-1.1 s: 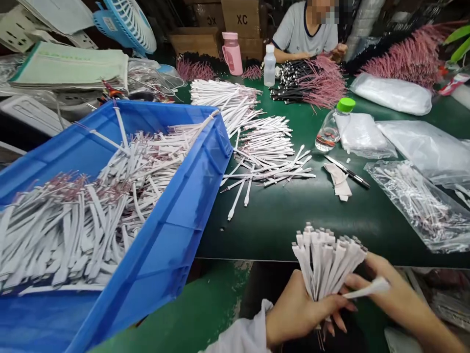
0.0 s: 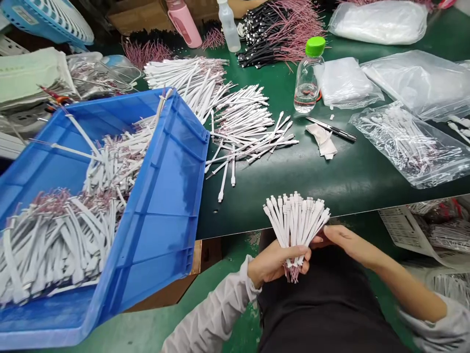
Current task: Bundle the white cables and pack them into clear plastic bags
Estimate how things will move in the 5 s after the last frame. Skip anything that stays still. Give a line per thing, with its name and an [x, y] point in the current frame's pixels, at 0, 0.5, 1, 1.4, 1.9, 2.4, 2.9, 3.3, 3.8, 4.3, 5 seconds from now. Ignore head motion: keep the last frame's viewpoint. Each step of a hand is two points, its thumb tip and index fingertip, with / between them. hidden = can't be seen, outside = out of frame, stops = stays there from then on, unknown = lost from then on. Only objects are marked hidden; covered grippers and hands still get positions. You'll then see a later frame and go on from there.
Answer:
bundle of white cables: [296, 227] [298, 224] [303, 225] [310, 234] [306, 233] [307, 233] [307, 234] [310, 232] [312, 233] [334, 232] [308, 232]
left hand: [308, 249]/[319, 244] [311, 249]/[322, 238] [314, 241]/[319, 246] [293, 271]/[294, 275] unknown
right hand: [320, 235]/[314, 246] [339, 251]/[342, 256] [311, 230]/[304, 224] [299, 237]/[291, 242] [292, 242]/[290, 235] [296, 242]/[290, 234] [301, 231]/[292, 227] [321, 222]/[311, 230] [316, 222]/[307, 234] [312, 241]/[301, 227] [315, 234]/[316, 247]

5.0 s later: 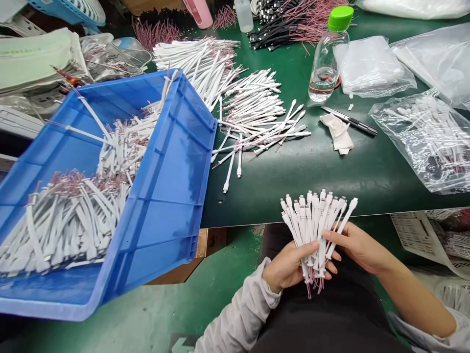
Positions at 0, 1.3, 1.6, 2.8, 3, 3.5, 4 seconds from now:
bundle of white cables: [314, 230] [316, 234] [316, 233] [305, 209] stops
white wiping cloth: [338, 132] [338, 132] [338, 132] outside [355, 23] [361, 75] [357, 22]
clear bottle with green cap: [329, 57] [329, 57] [329, 57] [329, 57] [324, 62] [352, 22] [326, 59]
left hand: [319, 242]/[335, 249] [321, 241]/[331, 250] [335, 259]/[336, 261] [306, 218]/[330, 228] [304, 218]/[329, 227] [294, 214]/[330, 225] [304, 218]/[333, 226]
right hand: [322, 234]/[323, 247] [314, 228]/[315, 237] [313, 231]/[308, 228] outside [328, 11]/[343, 5] [382, 19]/[361, 10] [336, 27]/outside

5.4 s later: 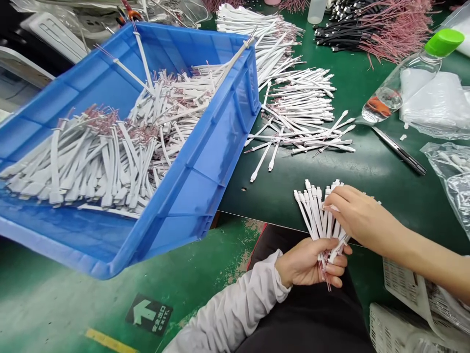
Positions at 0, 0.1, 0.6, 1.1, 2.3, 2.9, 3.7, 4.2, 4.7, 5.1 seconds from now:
bundle of white cables: [323, 224] [324, 224] [325, 223] [328, 225] [329, 226] [327, 224] [328, 221] [333, 226] stops
white wiping cloth: [341, 210] [333, 220] [341, 202] [361, 185] [345, 209] [343, 228] hidden hidden [453, 53] outside
left hand: [342, 246]/[348, 255] [341, 245]/[346, 256] [343, 246]/[348, 255] [338, 250]/[354, 258] [342, 237]/[361, 256] [348, 241]/[347, 256] [349, 245]/[344, 256] [335, 232]/[369, 258] [330, 233]/[366, 256] [330, 233]/[365, 256]
right hand: [333, 214]/[330, 221] [332, 217]/[330, 225] [338, 204]/[336, 209] [351, 186]/[353, 186] [336, 207]/[334, 210] [336, 224]/[333, 231] [332, 229]/[327, 238] unknown

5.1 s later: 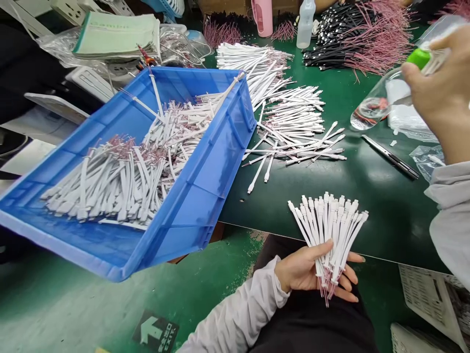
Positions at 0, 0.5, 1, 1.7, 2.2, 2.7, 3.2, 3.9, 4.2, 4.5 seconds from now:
white wiping cloth: [436, 61] [398, 106] [360, 153] [321, 178] [345, 212] [337, 226] [354, 247] [376, 199] [372, 202] [363, 247]
left hand: [326, 240]/[362, 263] [339, 254]/[350, 264] [340, 254]/[346, 264] [338, 250]/[341, 263] [346, 259]/[357, 264] [346, 260]/[359, 264] [349, 261]/[358, 262] [350, 260]/[361, 263] [349, 260]/[359, 265] [349, 261]/[359, 265]

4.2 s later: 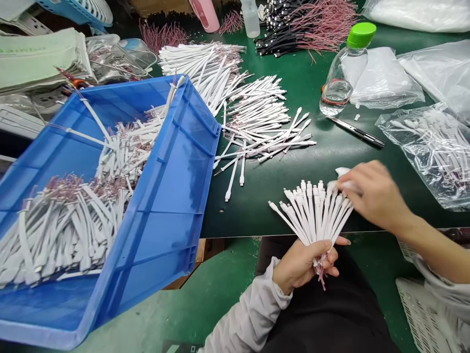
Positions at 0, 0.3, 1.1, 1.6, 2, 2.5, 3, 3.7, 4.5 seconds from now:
bundle of white cables: [315, 220] [314, 223] [322, 238] [324, 261] [324, 260] [349, 246] [328, 253] [328, 252] [331, 250]
white wiping cloth: [345, 182] [345, 228] [377, 169] stops
left hand: [335, 244]/[346, 246] [334, 246]/[346, 246] [332, 260]/[350, 251] [329, 279]/[352, 281] [337, 287]/[351, 294] [363, 291]/[358, 263] [333, 276]/[349, 265] [327, 265]/[352, 272] [313, 243]/[355, 266]
right hand: [335, 203]/[335, 207] [347, 220]/[346, 223] [384, 242]/[372, 244] [336, 251]/[320, 247] unknown

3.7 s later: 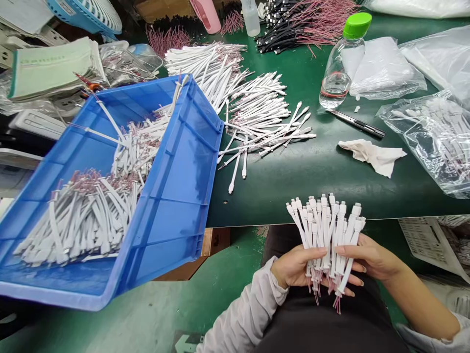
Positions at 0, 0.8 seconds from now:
left hand: [326, 250]/[351, 257] [312, 228]/[354, 251]
right hand: [336, 251]/[331, 261] [331, 246]/[318, 249]

